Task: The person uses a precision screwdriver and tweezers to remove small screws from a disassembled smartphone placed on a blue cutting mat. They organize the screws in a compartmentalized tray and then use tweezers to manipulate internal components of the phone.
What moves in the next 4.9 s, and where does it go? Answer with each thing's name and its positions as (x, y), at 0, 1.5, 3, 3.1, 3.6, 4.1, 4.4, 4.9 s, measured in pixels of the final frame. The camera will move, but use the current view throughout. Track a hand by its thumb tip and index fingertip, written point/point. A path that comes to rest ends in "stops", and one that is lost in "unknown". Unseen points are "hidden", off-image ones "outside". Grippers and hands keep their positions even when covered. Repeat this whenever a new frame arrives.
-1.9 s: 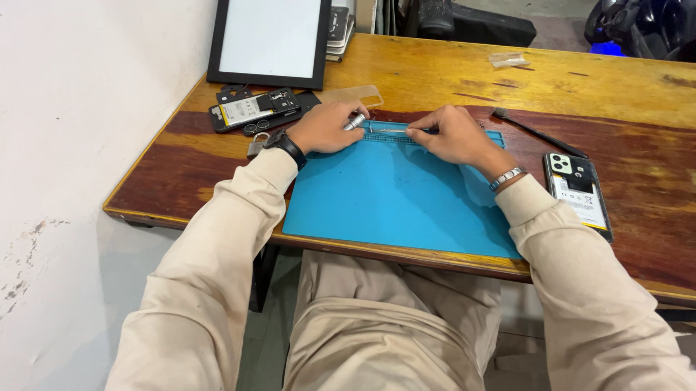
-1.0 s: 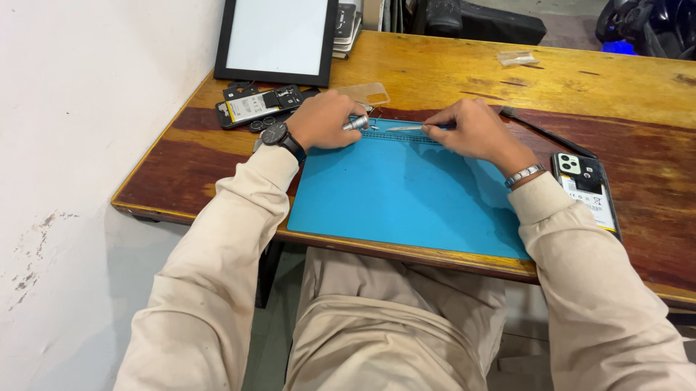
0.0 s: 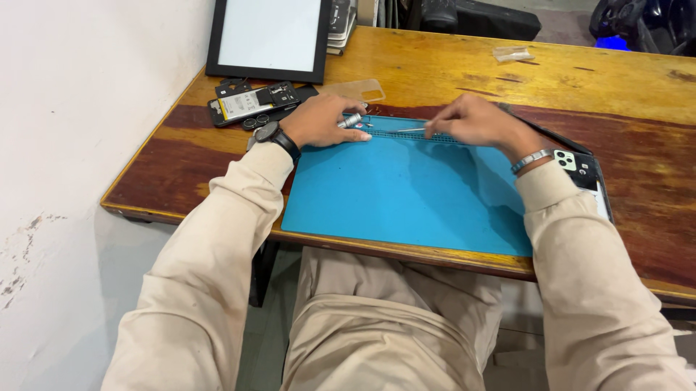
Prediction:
metal tweezers with blue grip: (424, 129) (418, 116) (406, 117) (404, 116) (406, 117) (407, 118) (409, 112) (412, 110)
right hand: (429, 125)/(423, 132) (423, 114)/(424, 109) (407, 117)/(415, 113) (404, 115)/(414, 113) (404, 118)/(413, 113) (402, 118)/(414, 113) (408, 112)/(422, 109) (408, 111)/(424, 108)

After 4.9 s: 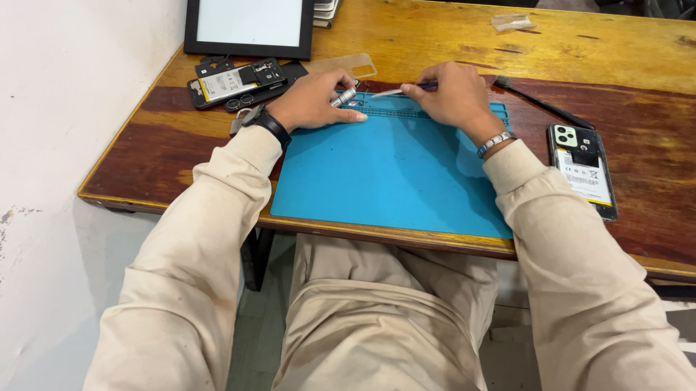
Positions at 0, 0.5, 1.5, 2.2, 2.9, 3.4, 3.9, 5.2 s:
metal tweezers with blue grip: (407, 89) (408, 91) (405, 96) (397, 100) stops
left hand: (362, 122)/(350, 87) (362, 122)/(350, 88) (361, 122)/(353, 86) (361, 122)/(352, 87) (361, 121)/(353, 84) (360, 122)/(351, 87) (361, 123)/(351, 86) (361, 124)/(367, 94)
right hand: (402, 90)/(419, 87) (405, 91)/(422, 87) (403, 97)/(421, 94) (397, 101)/(417, 104) (394, 94)/(417, 102) (394, 94)/(416, 101) (394, 90)/(419, 103) (397, 96)/(418, 107)

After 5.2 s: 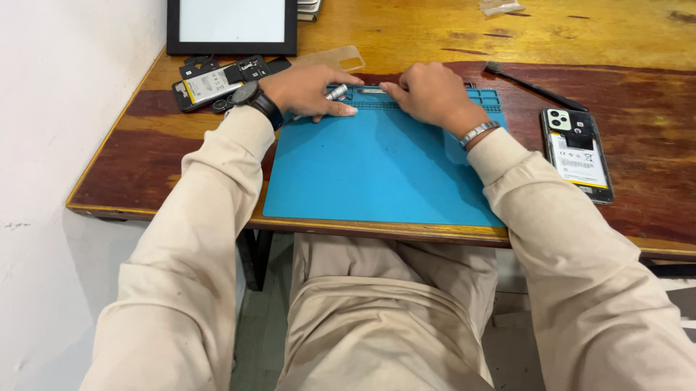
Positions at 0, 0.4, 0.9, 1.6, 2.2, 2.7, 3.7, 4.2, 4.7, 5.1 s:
silver precision screwdriver: (336, 92) (329, 93) (335, 99) stops
metal tweezers with blue grip: (381, 91) (382, 93) (384, 99) (385, 95) (388, 105) (382, 116) (404, 106) (406, 111) (401, 108) (382, 109)
left hand: (349, 117)/(354, 87) (349, 119)/(347, 83) (353, 123)/(349, 93) (357, 126)/(355, 96) (359, 128)/(355, 100) (361, 128)/(358, 100) (357, 126)/(354, 98) stops
right hand: (384, 87)/(406, 97) (385, 90)/(411, 100) (388, 95)/(408, 99) (389, 92)/(412, 106) (385, 112)/(376, 99) (398, 118)/(374, 115) (428, 109)/(402, 110) (423, 109)/(406, 112) (432, 103)/(404, 110) (401, 104)/(384, 108)

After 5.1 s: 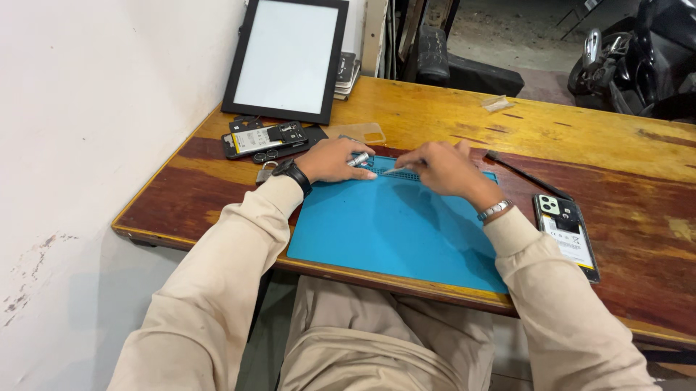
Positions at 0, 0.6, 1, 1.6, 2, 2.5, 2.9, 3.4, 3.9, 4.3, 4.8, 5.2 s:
silver precision screwdriver: (358, 160) (358, 156) (357, 155) (358, 153) (358, 153) (355, 153) (357, 142) (360, 148) (385, 165) (384, 169) (380, 170) (373, 171)
metal tweezers with blue grip: (400, 169) (407, 167) (408, 165) (417, 167) (425, 164) (431, 168) stops
black cleaning brush: (527, 176) (527, 176) (527, 176) (527, 176) (527, 176) (527, 176) (522, 166) (520, 141) (562, 173) (541, 175) (496, 143) (461, 141)
opened smartphone with pale green frame: (565, 236) (565, 236) (565, 236) (565, 236) (565, 236) (565, 236) (565, 236) (565, 236) (565, 236) (537, 214) (471, 186) (420, 167)
pale green camera lens cover: (549, 205) (549, 205) (549, 205) (549, 205) (549, 205) (549, 205) (549, 205) (549, 205) (549, 205) (523, 186) (464, 154) (421, 137)
left hand: (373, 180)/(371, 154) (373, 177)/(371, 152) (372, 176)/(371, 151) (373, 174)/(372, 149) (372, 175)/(371, 149) (371, 165)/(368, 144) (375, 146)/(356, 156) (367, 156)/(363, 148) (379, 176)/(381, 163) (383, 175)/(382, 166) (390, 179)/(388, 161) (410, 181)/(410, 117)
right hand: (417, 167)/(401, 168) (431, 166)/(409, 165) (428, 163)/(411, 163) (420, 169)/(408, 163) (425, 167)/(418, 162) (427, 176)/(415, 165) (502, 151)/(512, 144) (524, 143)/(516, 138) (536, 179)/(584, 205) (525, 193)/(564, 193) (482, 149)/(478, 150) (436, 138)/(451, 109)

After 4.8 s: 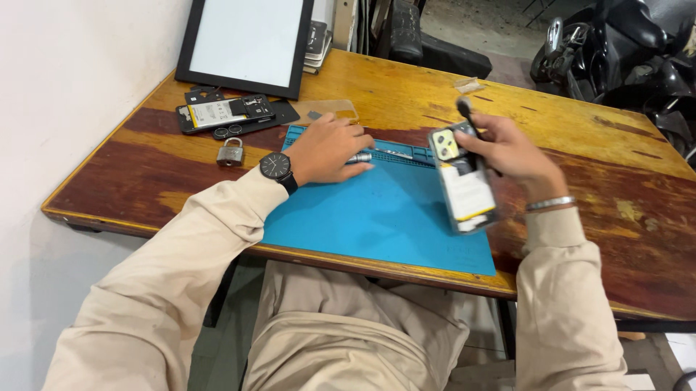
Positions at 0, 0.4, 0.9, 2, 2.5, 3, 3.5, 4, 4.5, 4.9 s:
black cleaning brush: (478, 135) (450, 131) (411, 175) (325, 361) (331, 367) (375, 164) (361, 180) (425, 142) (496, 147) (493, 146)
opened smartphone with pale green frame: (463, 179) (420, 159) (384, 159) (372, 159) (363, 191) (377, 196) (368, 201) (428, 162) (498, 166) (496, 167)
opened black smartphone: (225, 113) (225, 113) (225, 113) (225, 113) (225, 113) (256, 112) (244, 116) (245, 118) (253, 120) (251, 130)
pale green camera lens cover: (445, 144) (406, 125) (362, 254) hidden hidden (362, 174) (361, 188) (415, 149) (489, 154) (487, 154)
left hand: (369, 167)/(367, 148) (392, 170)/(393, 103) (366, 164)/(370, 146) (365, 143)/(367, 102) (341, 168)/(324, 155) (274, 133)/(260, 99) (259, 127)/(241, 98) (259, 129)/(240, 101) (266, 130)/(248, 101) (269, 148)/(254, 112)
right hand: (460, 140)/(456, 140) (419, 126)/(435, 97) (389, 184)/(386, 162) (330, 366)/(318, 348) (342, 355)/(320, 327) (355, 177)/(351, 165) (359, 222)/(361, 170) (423, 175)/(412, 142) (486, 168)/(501, 146) (482, 169)/(499, 147)

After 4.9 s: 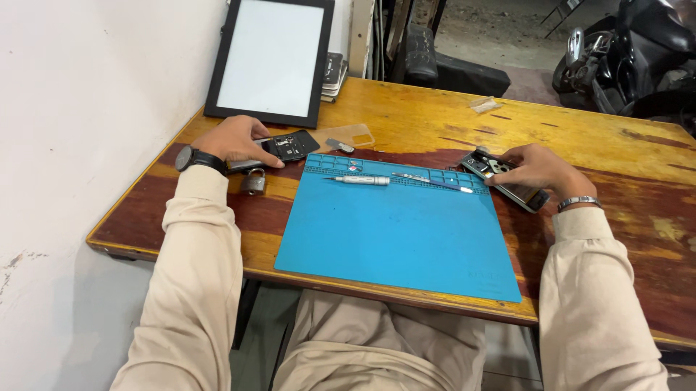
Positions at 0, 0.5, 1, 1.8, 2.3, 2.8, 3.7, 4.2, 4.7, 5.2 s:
silver precision screwdriver: (361, 179) (361, 179) (361, 179) (361, 179) (361, 179) (361, 179) (403, 142) (499, 140) (484, 161) (461, 161)
black cleaning brush: (500, 160) (498, 162) (496, 165) (498, 162) (501, 158) (475, 145) (458, 163) (447, 175) stops
opened black smartphone: (259, 152) (260, 151) (259, 148) (344, 192) (374, 227) (377, 232) (375, 228) (382, 229) (381, 233) (380, 218)
left hand: (276, 169)/(262, 134) (273, 167)/(266, 134) (274, 162)/(265, 130) (355, 216)/(375, 169) (380, 254)/(404, 206) (390, 256)/(404, 208) (383, 146)/(383, 138) (408, 256)/(418, 211) (397, 265)/(419, 222) (401, 244)/(416, 207)
right hand: (491, 183)/(508, 160) (488, 186)/(501, 162) (487, 188)/(499, 165) (485, 185)/(498, 164) (486, 180)/(501, 160) (464, 151)/(470, 150) (405, 164)/(406, 150) (494, 130)/(494, 137) (488, 152)/(477, 157) (477, 162)/(464, 154)

